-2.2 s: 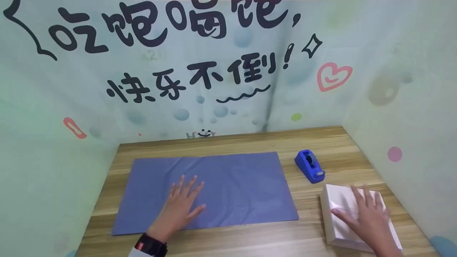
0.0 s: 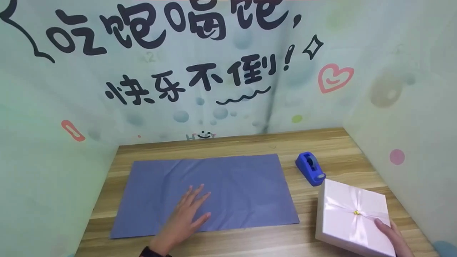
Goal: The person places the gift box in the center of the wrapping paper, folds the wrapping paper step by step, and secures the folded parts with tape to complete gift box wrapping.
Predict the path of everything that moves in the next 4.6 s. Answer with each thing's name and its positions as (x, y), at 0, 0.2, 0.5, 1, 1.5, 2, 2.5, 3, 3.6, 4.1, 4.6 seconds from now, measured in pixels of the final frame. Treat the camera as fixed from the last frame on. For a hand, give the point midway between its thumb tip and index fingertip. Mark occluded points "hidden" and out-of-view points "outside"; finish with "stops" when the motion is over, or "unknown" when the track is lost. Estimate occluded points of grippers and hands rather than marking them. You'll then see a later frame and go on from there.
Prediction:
pale pink gift box with ribbon: hidden hidden (309, 214) (269, 221) (245, 205) (206, 183) (201, 182) (201, 182) (208, 186) (230, 197) (235, 199)
blue wrapping paper sheet: (206, 193) (206, 193) (206, 193) (206, 193) (206, 193) (206, 193) (206, 193) (204, 194) (211, 197) (232, 207) (236, 211)
left hand: (209, 199) (220, 202) (231, 205) (241, 221) (219, 208) (183, 185) (179, 185) (178, 186) (188, 184) (216, 196) (251, 218)

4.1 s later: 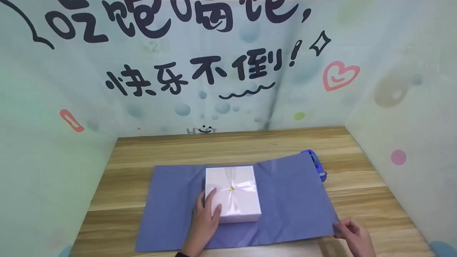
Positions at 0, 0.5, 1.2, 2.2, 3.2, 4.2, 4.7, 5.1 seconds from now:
blue wrapping paper sheet: (234, 203) (239, 207) (229, 206) (223, 205) (223, 205) (222, 205) (223, 204) (230, 203)
left hand: (217, 192) (253, 214) (228, 181) (214, 185) (211, 185) (154, 221) (158, 200) (196, 188)
right hand: (334, 219) (328, 213) (245, 216) (246, 205) (224, 202) (222, 206) stops

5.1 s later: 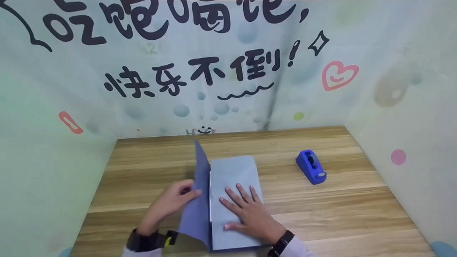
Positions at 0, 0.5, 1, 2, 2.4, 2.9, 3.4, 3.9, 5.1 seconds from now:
blue wrapping paper sheet: (228, 204) (237, 202) (237, 202) (240, 202) (242, 202) (245, 205) stops
left hand: (195, 190) (238, 190) (239, 191) (218, 188) (220, 187) (219, 190) (223, 188) (225, 195) (230, 190)
right hand: (222, 207) (237, 198) (249, 182) (256, 195) (261, 196) (264, 190) (264, 192) (265, 192) (268, 192)

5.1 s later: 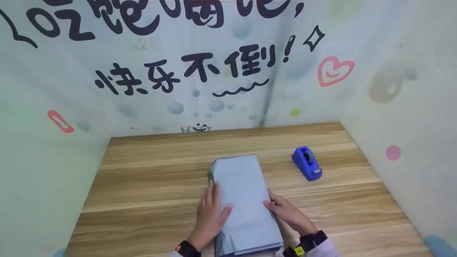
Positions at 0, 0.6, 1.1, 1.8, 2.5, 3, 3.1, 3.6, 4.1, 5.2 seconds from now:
blue wrapping paper sheet: (243, 204) (242, 204) (238, 207) hidden hidden (235, 207) (235, 207) (235, 207) (235, 207) hidden
piece of clear tape: hidden hidden hidden hidden hidden hidden (313, 160) (316, 172) (319, 175) (321, 176)
left hand: (225, 188) (264, 220) (248, 190) unknown
right hand: (264, 189) (264, 190) (258, 191) (302, 172) (315, 163) (313, 158) (314, 157) (320, 160) (322, 168) (324, 169)

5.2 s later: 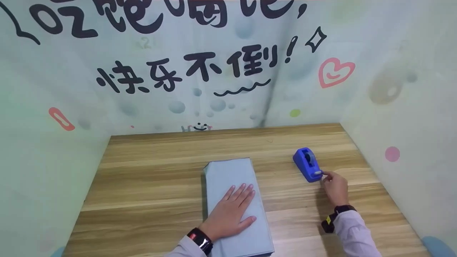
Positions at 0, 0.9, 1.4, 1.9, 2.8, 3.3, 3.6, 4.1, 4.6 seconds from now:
blue wrapping paper sheet: hidden (236, 207) (236, 207) (236, 207) (236, 207) (236, 207) (236, 207) (236, 207) (240, 198)
piece of clear tape: (321, 176) (259, 184) (257, 187) (256, 189) (257, 191) (256, 192) (257, 192) (257, 193) hidden
right hand: (324, 170) (261, 178) (255, 182) (255, 185) (255, 187) (257, 191) (257, 191) (263, 206) (257, 197)

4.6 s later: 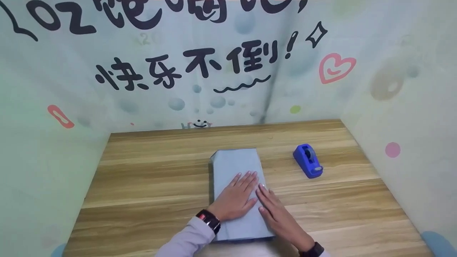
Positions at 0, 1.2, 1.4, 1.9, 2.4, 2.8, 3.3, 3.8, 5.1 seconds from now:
blue wrapping paper sheet: (240, 194) (243, 176) stops
right hand: (257, 194) (261, 176) (261, 177) (267, 178) (273, 196) (275, 193) (273, 202) (263, 194) (268, 194)

